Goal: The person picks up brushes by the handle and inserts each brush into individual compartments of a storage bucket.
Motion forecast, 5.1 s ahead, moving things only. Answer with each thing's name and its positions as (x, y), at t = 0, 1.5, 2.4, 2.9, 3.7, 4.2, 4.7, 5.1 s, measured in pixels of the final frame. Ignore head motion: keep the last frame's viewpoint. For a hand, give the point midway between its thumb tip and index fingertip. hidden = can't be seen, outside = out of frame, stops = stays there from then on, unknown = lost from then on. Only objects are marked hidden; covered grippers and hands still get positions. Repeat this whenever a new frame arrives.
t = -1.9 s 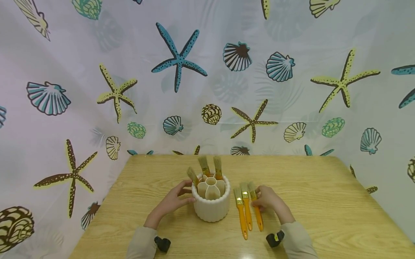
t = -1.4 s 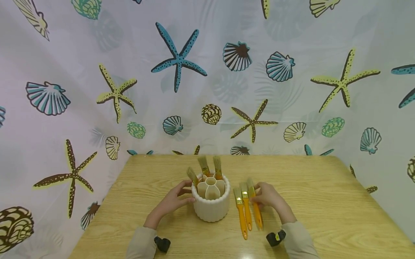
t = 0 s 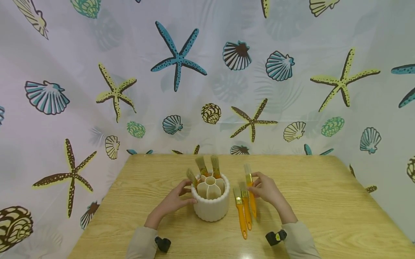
orange-handled paintbrush: (251, 191) (250, 185) (247, 180) (246, 177) (245, 172) (244, 166) (242, 161) (239, 158)
right hand: (248, 179) (248, 173) (245, 169) (245, 166) (244, 162) (243, 157) (241, 153) (239, 152)

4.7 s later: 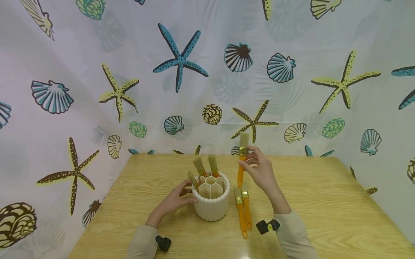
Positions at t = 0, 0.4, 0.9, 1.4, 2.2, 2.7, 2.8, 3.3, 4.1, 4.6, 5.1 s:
orange-handled paintbrush: (242, 161) (239, 158) (235, 158) (231, 160) (226, 167) (223, 172) (223, 172) (223, 175) (221, 177) stops
right hand: (242, 153) (239, 152) (235, 153) (232, 155) (226, 159) (223, 164) (222, 165) (222, 167) (222, 170) (228, 168) (239, 167)

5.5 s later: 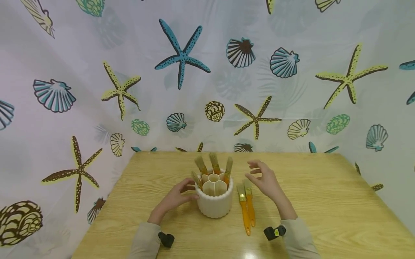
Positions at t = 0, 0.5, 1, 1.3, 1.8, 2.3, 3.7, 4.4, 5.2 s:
right hand: (246, 167) (246, 174) (247, 180) (248, 182) (250, 186) (250, 187) (249, 189) stops

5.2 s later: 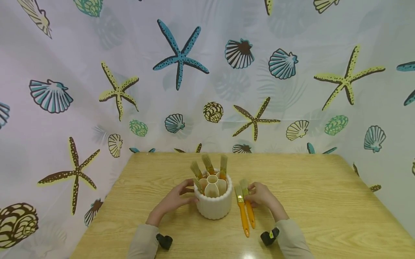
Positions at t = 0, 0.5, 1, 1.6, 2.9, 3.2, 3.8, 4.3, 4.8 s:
orange-handled paintbrush: (248, 204) (249, 200) (250, 197) (249, 191) (246, 175) (245, 172) (243, 165) (241, 161) (237, 159)
right hand: (246, 191) (247, 186) (248, 182) (247, 176) (246, 163) (245, 160) (244, 154) (242, 151) (239, 150)

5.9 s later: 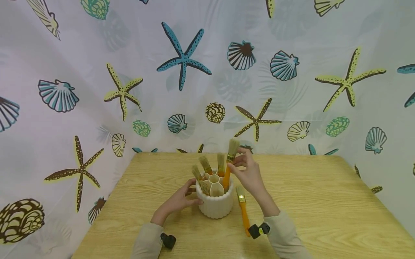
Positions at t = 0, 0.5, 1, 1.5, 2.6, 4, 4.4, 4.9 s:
orange-handled paintbrush: (229, 166) (227, 170) (227, 172) (227, 179) stops
right hand: (231, 156) (230, 160) (229, 162) (228, 164) (235, 163) (243, 174) (243, 180) (242, 189)

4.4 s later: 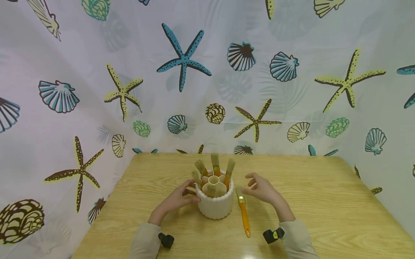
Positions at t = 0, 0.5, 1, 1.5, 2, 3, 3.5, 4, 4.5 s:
orange-handled paintbrush: (244, 212) (244, 212) (243, 211) (243, 212) (245, 211) (245, 209) (246, 204) (246, 193) (245, 183)
right hand: (243, 181) (242, 190) (241, 194) (241, 196) (241, 197) (240, 194) (242, 188) (243, 178) (244, 169)

